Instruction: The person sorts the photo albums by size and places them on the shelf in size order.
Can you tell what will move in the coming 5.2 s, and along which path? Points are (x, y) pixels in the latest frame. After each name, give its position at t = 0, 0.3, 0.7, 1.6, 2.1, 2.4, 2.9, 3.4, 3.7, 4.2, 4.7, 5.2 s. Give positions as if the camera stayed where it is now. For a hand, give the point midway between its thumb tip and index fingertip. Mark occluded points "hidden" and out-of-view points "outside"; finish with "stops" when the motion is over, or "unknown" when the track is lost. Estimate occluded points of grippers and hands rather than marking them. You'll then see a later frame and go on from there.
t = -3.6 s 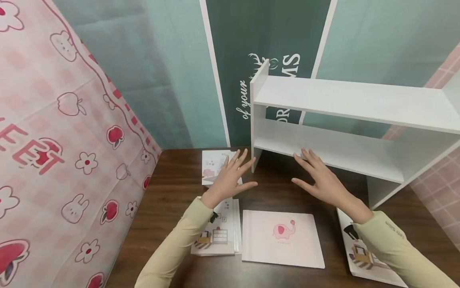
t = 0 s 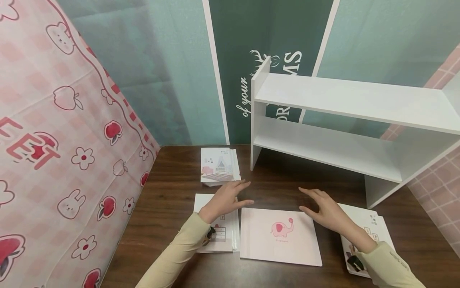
left hand: (256, 194) (255, 195) (254, 199) (253, 208) (252, 214) stops
right hand: (306, 200) (307, 202) (309, 204) (311, 212) (314, 212) (315, 214) (314, 217) (314, 217) (315, 219) (315, 218) (317, 222) (319, 224)

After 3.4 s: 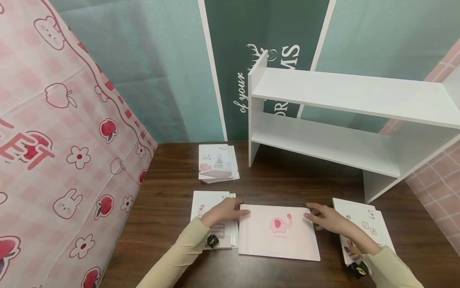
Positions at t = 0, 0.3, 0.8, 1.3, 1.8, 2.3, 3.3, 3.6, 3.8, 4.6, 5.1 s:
pink elephant photo album stack: (278, 231) (278, 231) (278, 232) (278, 230) (280, 231) (280, 229) (279, 229) (279, 229) (279, 227) (280, 223) (280, 220)
right hand: (312, 213) (313, 215) (314, 214) (315, 218) (317, 219) (318, 220) (315, 220) (315, 221) (315, 222) (315, 220) (318, 218)

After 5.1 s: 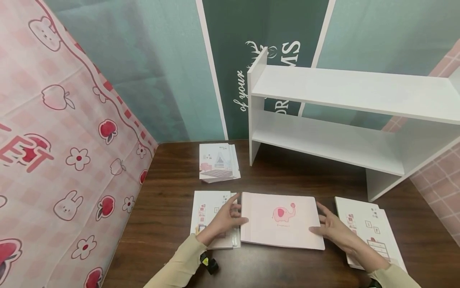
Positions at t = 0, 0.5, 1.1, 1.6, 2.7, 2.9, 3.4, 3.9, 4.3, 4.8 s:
pink elephant photo album stack: (281, 220) (281, 219) (281, 216) (281, 212) (283, 208) (283, 207) (283, 204) (282, 202) stops
left hand: (248, 208) (249, 209) (248, 205) (249, 200) (249, 196) (249, 195) (248, 192) (246, 190) stops
right hand: (320, 217) (319, 220) (322, 216) (324, 211) (325, 208) (325, 207) (324, 205) (325, 203) (326, 201) (327, 200)

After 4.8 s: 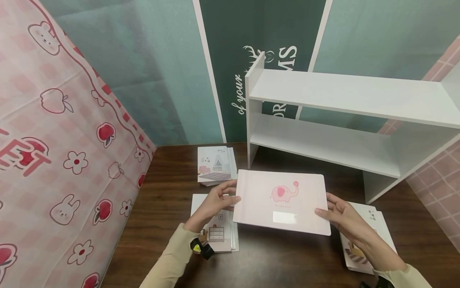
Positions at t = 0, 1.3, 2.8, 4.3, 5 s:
pink elephant photo album stack: (282, 201) (284, 197) (285, 187) (288, 177) (289, 174)
left hand: (244, 191) (244, 190) (243, 180) (245, 168) (245, 165)
right hand: (325, 202) (329, 205) (333, 197) (338, 189) (340, 186)

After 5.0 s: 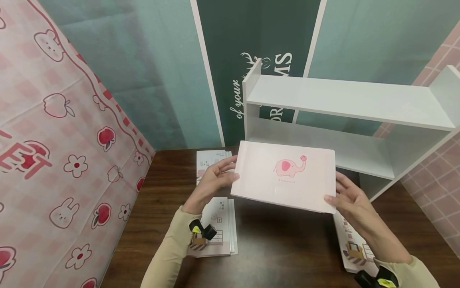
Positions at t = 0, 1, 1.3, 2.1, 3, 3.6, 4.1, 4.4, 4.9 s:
pink elephant photo album stack: (285, 175) (287, 170) (287, 170) (289, 168) (288, 165) (289, 162) (291, 160) (291, 159) (294, 155)
left hand: (242, 167) (243, 162) (242, 161) (243, 159) (243, 155) (243, 152) (245, 148) (245, 148) (247, 144)
right hand: (335, 186) (338, 181) (339, 181) (342, 178) (342, 175) (343, 174) (344, 170) (344, 171) (347, 166)

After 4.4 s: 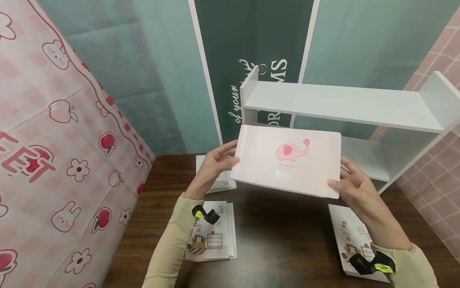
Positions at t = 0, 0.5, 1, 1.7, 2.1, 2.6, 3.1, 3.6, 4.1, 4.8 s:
pink elephant photo album stack: (287, 160) (290, 156) (291, 152) (290, 147) (292, 143) (291, 138) (293, 136) (293, 132) (292, 129) (292, 127)
left hand: (243, 150) (245, 146) (245, 141) (245, 137) (245, 133) (244, 127) (245, 124) (245, 121) (244, 117) (245, 114)
right hand: (339, 170) (341, 165) (341, 161) (341, 157) (342, 154) (341, 149) (344, 146) (345, 143) (348, 137) (350, 134)

